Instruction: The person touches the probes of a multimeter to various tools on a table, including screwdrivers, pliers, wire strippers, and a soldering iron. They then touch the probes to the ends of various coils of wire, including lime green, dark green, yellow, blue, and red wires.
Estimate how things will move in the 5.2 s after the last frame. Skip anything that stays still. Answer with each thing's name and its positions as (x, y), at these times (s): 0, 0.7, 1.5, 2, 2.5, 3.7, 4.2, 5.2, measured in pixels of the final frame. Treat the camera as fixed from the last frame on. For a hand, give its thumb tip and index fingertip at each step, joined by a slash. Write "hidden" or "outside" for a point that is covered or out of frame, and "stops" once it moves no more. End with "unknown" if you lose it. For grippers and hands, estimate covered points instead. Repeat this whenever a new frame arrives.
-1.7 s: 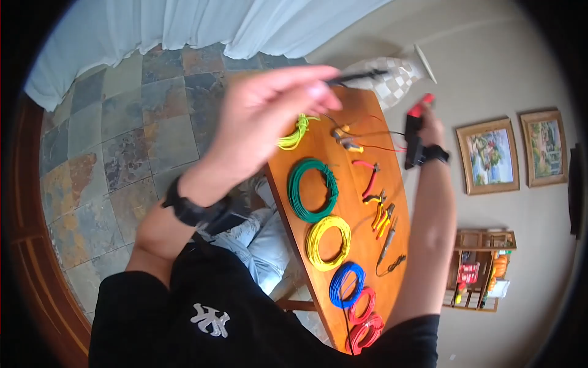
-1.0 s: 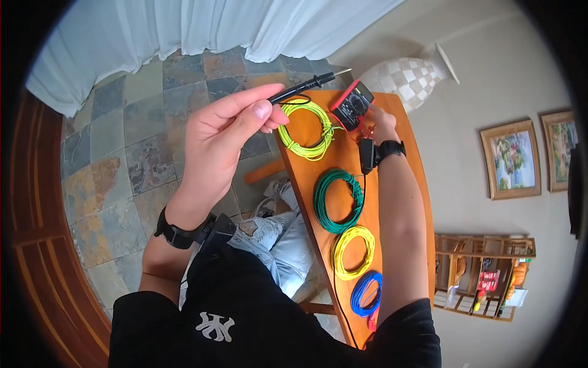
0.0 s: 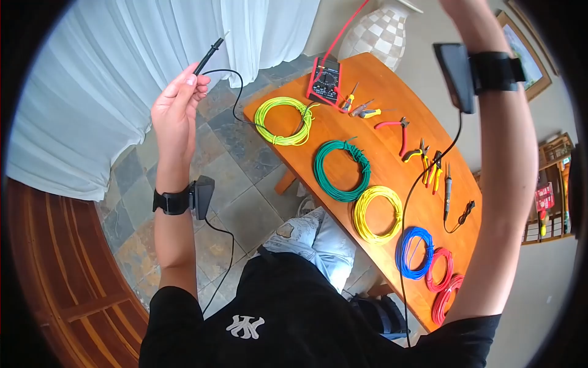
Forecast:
black test probe: (208, 57) outside (321, 105) (339, 137) (342, 132) (309, 100) stops
red test probe: (459, 54) (544, 115) (351, 113) (354, 116) (371, 117) (333, 124) (331, 123) (328, 125)
left hand: (188, 78)/(194, 64) outside (304, 108)/(310, 103) (318, 143)/(327, 129) (313, 142)/(318, 132) (296, 101)/(296, 96) stops

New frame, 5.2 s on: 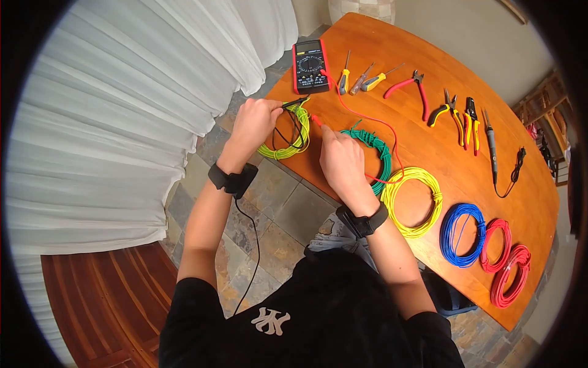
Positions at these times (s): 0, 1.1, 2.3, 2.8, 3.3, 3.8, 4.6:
black test probe: (291, 103) (318, 112) (340, 122) (337, 121) (377, 172) (383, 174) (381, 174)
red test probe: (319, 122) (446, 148) (393, 151) (414, 143) (476, 207) (439, 228) (442, 212)
left hand: (280, 110)/(279, 104) (298, 123)/(298, 115) (327, 126)/(327, 122) (325, 127)/(325, 120) (360, 176)/(362, 166) (367, 176)/(370, 168) (362, 177)/(365, 168)
right hand: (329, 144)/(327, 128) (447, 172)/(445, 159) (404, 168)/(406, 163) (426, 169)/(426, 161) (470, 222)/(478, 220) (450, 241)/(454, 234) (450, 230)/(454, 224)

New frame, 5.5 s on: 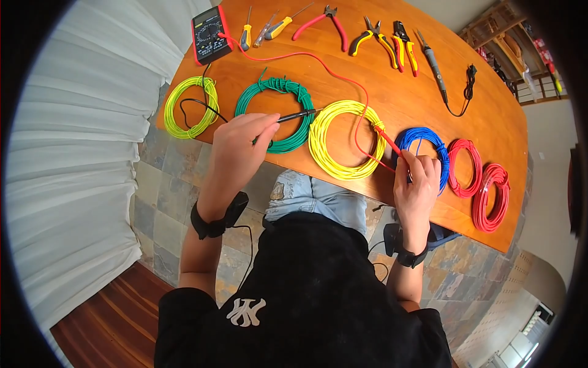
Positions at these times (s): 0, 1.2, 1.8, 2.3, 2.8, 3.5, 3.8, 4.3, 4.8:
black test probe: (294, 116) (419, 157) (433, 149) (436, 146) stops
red test probe: (389, 141) (447, 177) (449, 182) (446, 183) (443, 180) stops
left hand: (274, 126)/(274, 117) (403, 158)/(405, 147) (424, 154)/(421, 141) (430, 151)/(425, 141) (428, 146)/(423, 137) stops
right hand: (403, 161)/(405, 153) (441, 194)/(445, 187) (442, 200)/(448, 190) (439, 205)/(448, 195) (437, 201)/(447, 190) stops

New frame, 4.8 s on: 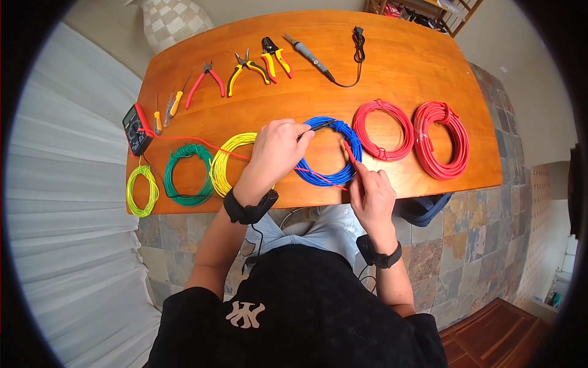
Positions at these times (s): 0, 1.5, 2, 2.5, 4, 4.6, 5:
red and black multimeter: (137, 130) (104, 121) outside (381, 48) (391, 57) stops
black test probe: (316, 129) (112, 271) (94, 262) (209, 118) (377, 103) stops
red test probe: (350, 155) (111, 87) (263, 33) (413, 48) (422, 186) (403, 177) (401, 179)
left hand: (311, 134)/(306, 129) (118, 281)/(118, 271) (102, 272)/(100, 252) (199, 143)/(211, 128) (369, 104)/(366, 98) (366, 104)/(363, 98) (364, 103)/(362, 97)
right hand: (358, 177)/(359, 162) (105, 134)/(109, 94) outside (366, 53)/(408, 43) (429, 202)/(431, 197) (410, 193)/(412, 188) (410, 193)/(411, 188)

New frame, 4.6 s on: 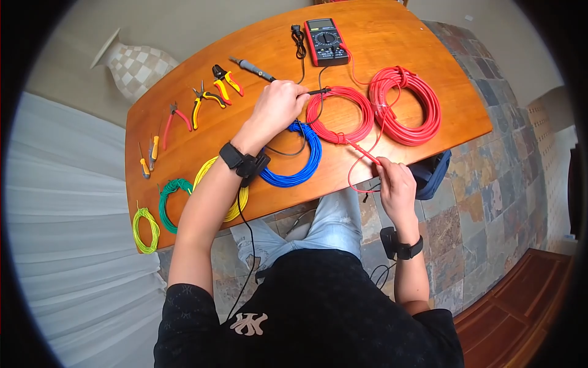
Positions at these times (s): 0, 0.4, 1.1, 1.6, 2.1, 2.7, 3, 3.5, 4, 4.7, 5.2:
red and black multimeter: (326, 41) (326, 41) (326, 41) (326, 41) (326, 41) (326, 41) (326, 41) (326, 41) (318, 39) (91, 35) (101, 179)
black test probe: (315, 92) (314, 91) (315, 91) (314, 91) (375, 108) (381, 117) (380, 117) (370, 105) (217, 127) (76, 218) (86, 322)
red test probe: (367, 155) (365, 157) (367, 156) (365, 156) (437, 110) (429, 100) (428, 99) (441, 46) (343, 20) hidden hidden
left hand: (306, 96)/(304, 91) (306, 95)/(303, 91) (306, 95)/(303, 91) (305, 94)/(302, 90) (363, 111)/(362, 105) (371, 120)/(369, 116) (370, 121)/(368, 116) (356, 110)/(355, 103) (216, 156)/(219, 133) (91, 233)/(87, 218) (95, 325)/(91, 321)
right hand: (380, 168)/(380, 162) (380, 169)/(380, 163) (382, 169)/(381, 161) (380, 168)/(380, 162) (441, 116)/(439, 114) (432, 104)/(432, 106) (431, 103)/(432, 105) (440, 65)/(435, 56) (311, 42)/(333, 27) (92, 24)/(113, 7) (110, 176)/(99, 160)

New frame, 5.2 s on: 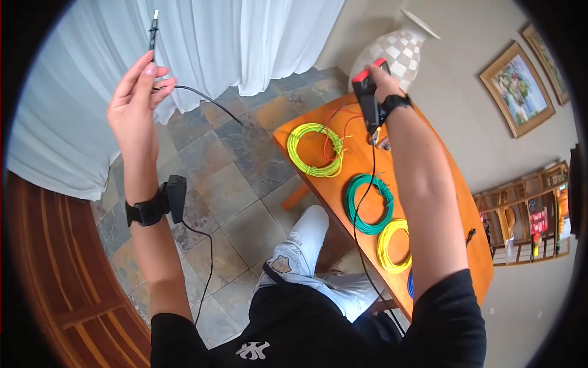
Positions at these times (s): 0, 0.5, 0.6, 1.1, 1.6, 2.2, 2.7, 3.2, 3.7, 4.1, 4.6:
red and black multimeter: (369, 79) (354, 107) stops
black test probe: (153, 41) (223, 22) (233, 14) (305, 22) (348, 132) (347, 135) (347, 133) (347, 134) (349, 134) (349, 133) (380, 175)
red test probe: hidden hidden hidden (520, 144) (359, 166) (359, 163) (357, 162) (358, 163) (359, 163) (366, 163) (404, 199)
left hand: (152, 67)/(154, 54) (211, 46)/(215, 35) (223, 34)/(227, 24) (285, 30)/(288, 20) (342, 133)/(341, 128) (342, 134)/(340, 128) (340, 133)/(338, 127) (341, 133)/(339, 130) (342, 134)/(340, 130) (342, 132)/(341, 127) (374, 177)/(372, 169)
right hand: (365, 87)/(379, 69) (374, 69)/(386, 81) (411, 52)/(411, 62) (516, 166)/(509, 150) (358, 187)/(361, 175) (360, 185)/(363, 170) (359, 186)/(362, 170) (358, 186)/(362, 170) (359, 186)/(363, 170) (366, 186)/(372, 171) (406, 214)/(409, 206)

